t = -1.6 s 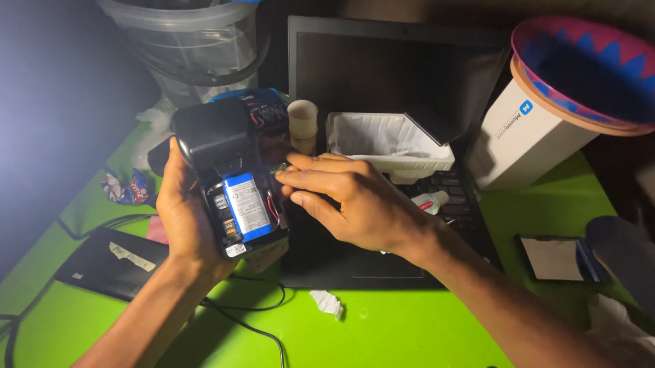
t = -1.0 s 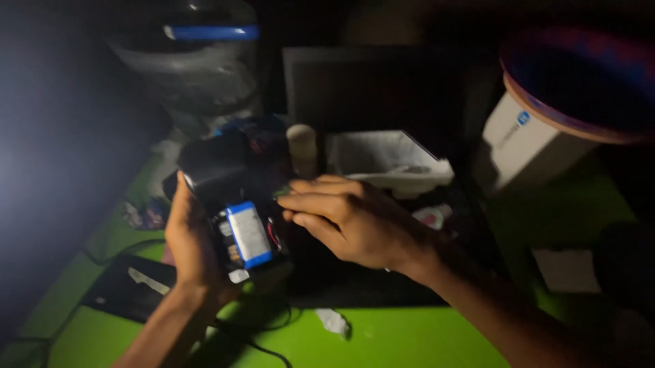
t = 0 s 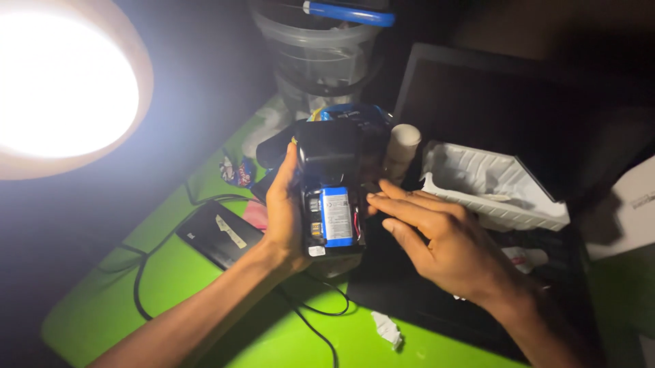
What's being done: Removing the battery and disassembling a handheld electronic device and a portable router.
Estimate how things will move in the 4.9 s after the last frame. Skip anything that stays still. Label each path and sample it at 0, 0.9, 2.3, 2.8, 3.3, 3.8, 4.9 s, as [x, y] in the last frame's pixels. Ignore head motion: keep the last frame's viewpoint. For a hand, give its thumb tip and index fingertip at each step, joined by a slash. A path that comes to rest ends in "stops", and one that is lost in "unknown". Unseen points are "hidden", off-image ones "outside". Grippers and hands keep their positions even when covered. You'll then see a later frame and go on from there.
blue and black handheld payment terminal: [330, 188] [330, 181] [328, 184] [334, 189] [338, 196] [374, 191] [347, 205]
left hand: [288, 142]/[350, 160] [288, 136]/[353, 151] [284, 136]/[349, 148] [288, 135]/[367, 153] [284, 149]/[368, 157] [323, 169]/[353, 156] [278, 207]/[276, 173]
right hand: [387, 225]/[373, 200] [391, 226]/[377, 195] [427, 214]/[389, 178] [542, 196]/[531, 186] [368, 234]/[399, 154] [359, 244]/[387, 148] [340, 252]/[370, 148]

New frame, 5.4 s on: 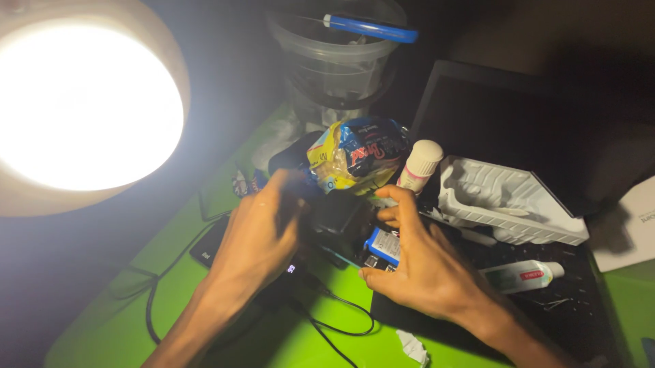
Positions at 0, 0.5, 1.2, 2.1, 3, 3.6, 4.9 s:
blue and black handheld payment terminal: [360, 233] [362, 230] [366, 231] [383, 215] [394, 213] [391, 211] [403, 198]
small white portable router: [358, 261] [358, 261] [358, 261] [358, 261] [323, 230] [325, 241] [321, 228]
left hand: [301, 205]/[298, 186] [307, 194]/[303, 174] [321, 193]/[310, 177] [334, 252]/[345, 212] [288, 249]/[330, 201] [291, 259]/[327, 222] [347, 175]/[407, 170]
right hand: [368, 276]/[384, 186] [368, 275]/[386, 200] [366, 275]/[380, 191] [379, 260]/[413, 199] [389, 257]/[426, 201] [388, 257]/[427, 205] [393, 242]/[427, 171]

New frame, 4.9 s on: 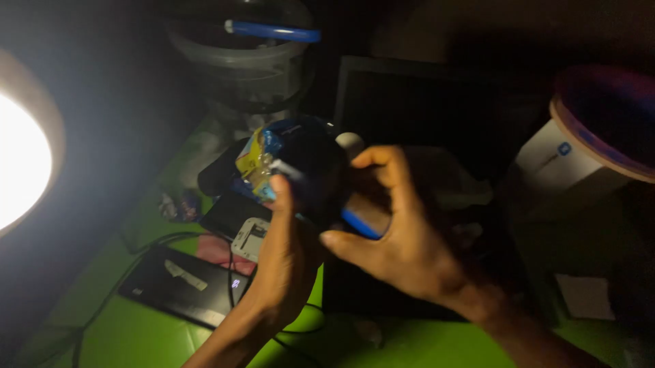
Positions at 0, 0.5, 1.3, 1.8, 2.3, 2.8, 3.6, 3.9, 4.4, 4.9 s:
blue and black handheld payment terminal: [333, 194] [300, 225] [285, 215] [286, 216] [283, 213] [287, 199] [287, 213] [285, 217] stops
left hand: [272, 180]/[335, 167] [238, 186]/[320, 196] [212, 204]/[295, 181] [202, 205]/[290, 180] [199, 203]/[295, 173] [212, 198]/[305, 186] [206, 199]/[302, 185] [204, 202]/[302, 189] [209, 202]/[302, 196] [210, 199]/[302, 189]
right hand: [329, 238]/[351, 165] [389, 191]/[383, 152] [310, 288]/[314, 213] [315, 284]/[313, 217] [319, 274]/[319, 214] [334, 257]/[331, 199] [337, 257]/[333, 206] [334, 265]/[326, 212] [334, 269]/[325, 222] [332, 274]/[326, 226]

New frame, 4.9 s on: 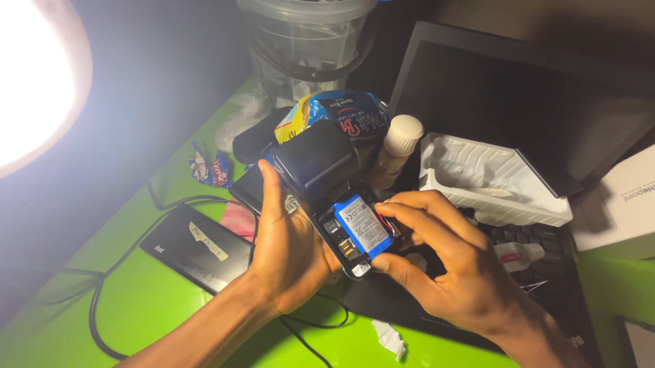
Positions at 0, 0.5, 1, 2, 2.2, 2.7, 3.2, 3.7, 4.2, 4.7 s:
blue and black handheld payment terminal: [336, 196] [343, 201] [344, 197] [412, 176] [411, 187] [419, 193] [417, 203] [416, 202] [415, 200] [417, 206]
left hand: [258, 163]/[353, 167] [264, 164]/[362, 170] [271, 165]/[363, 168] [359, 202]/[361, 148] [366, 211]/[353, 152] [376, 221]/[358, 162] [377, 223]/[357, 156] [376, 223]/[353, 142] [376, 221]/[355, 145] [377, 226]/[360, 146]
right hand: [379, 265]/[380, 211] [372, 272]/[384, 214] [381, 267]/[389, 207] [437, 226]/[414, 190] [441, 235]/[424, 202] [442, 235]/[419, 178] [425, 219]/[455, 178] [425, 223]/[455, 162] [415, 231]/[454, 163] [442, 224]/[456, 167]

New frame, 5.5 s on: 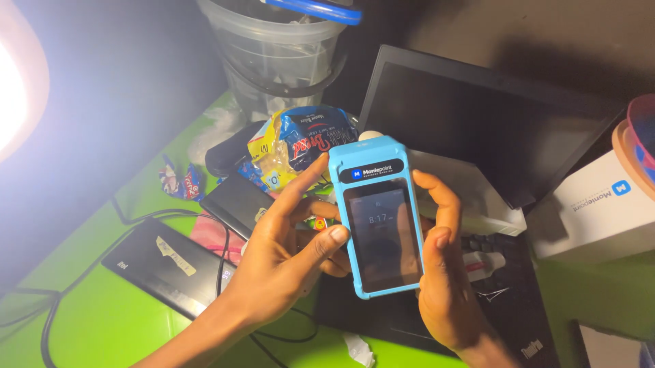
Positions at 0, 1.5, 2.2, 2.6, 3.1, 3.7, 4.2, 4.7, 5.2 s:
blue and black handheld payment terminal: [378, 218] [340, 236] [314, 220] [331, 192] [340, 209] [338, 213] stops
left hand: [338, 235]/[322, 161] [280, 207]/[346, 205] [255, 178]/[349, 196] [274, 154]/[341, 156] [288, 169]/[361, 184] [289, 173]/[357, 195] [291, 173]/[350, 199] [298, 177]/[356, 195] [293, 173]/[359, 199]

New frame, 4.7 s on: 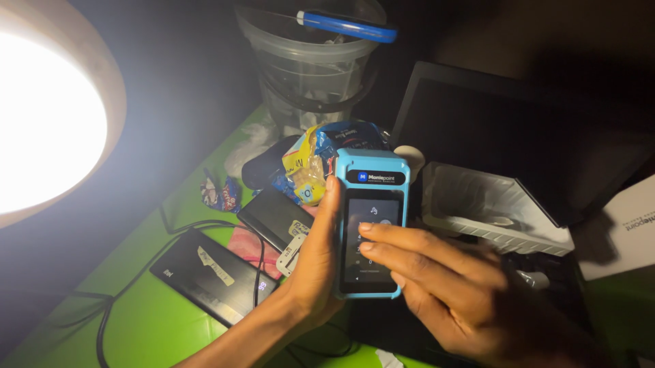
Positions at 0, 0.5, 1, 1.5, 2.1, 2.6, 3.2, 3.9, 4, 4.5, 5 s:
blue and black handheld payment terminal: [370, 224] [368, 222] [368, 221] [370, 220] [378, 232] [379, 237] [379, 238] [383, 235] [384, 236] [375, 227] [376, 223]
left hand: [326, 184]/[383, 202] [321, 180]/[386, 206] [319, 177]/[390, 202] [320, 175]/[400, 199] [334, 185]/[401, 203] [336, 190]/[399, 213] [335, 189]/[399, 211] [339, 186]/[412, 210] [339, 187]/[408, 210] [327, 186]/[408, 207] [335, 184]/[394, 196]
right hand: [407, 270]/[370, 249] [424, 278]/[400, 272] [440, 267]/[416, 258] [435, 236]/[419, 210] [395, 260]/[412, 178] [392, 266]/[393, 206] [392, 282]/[390, 213] [401, 284]/[402, 248] [402, 284]/[401, 235] [419, 251]/[432, 180] [412, 249]/[416, 197]

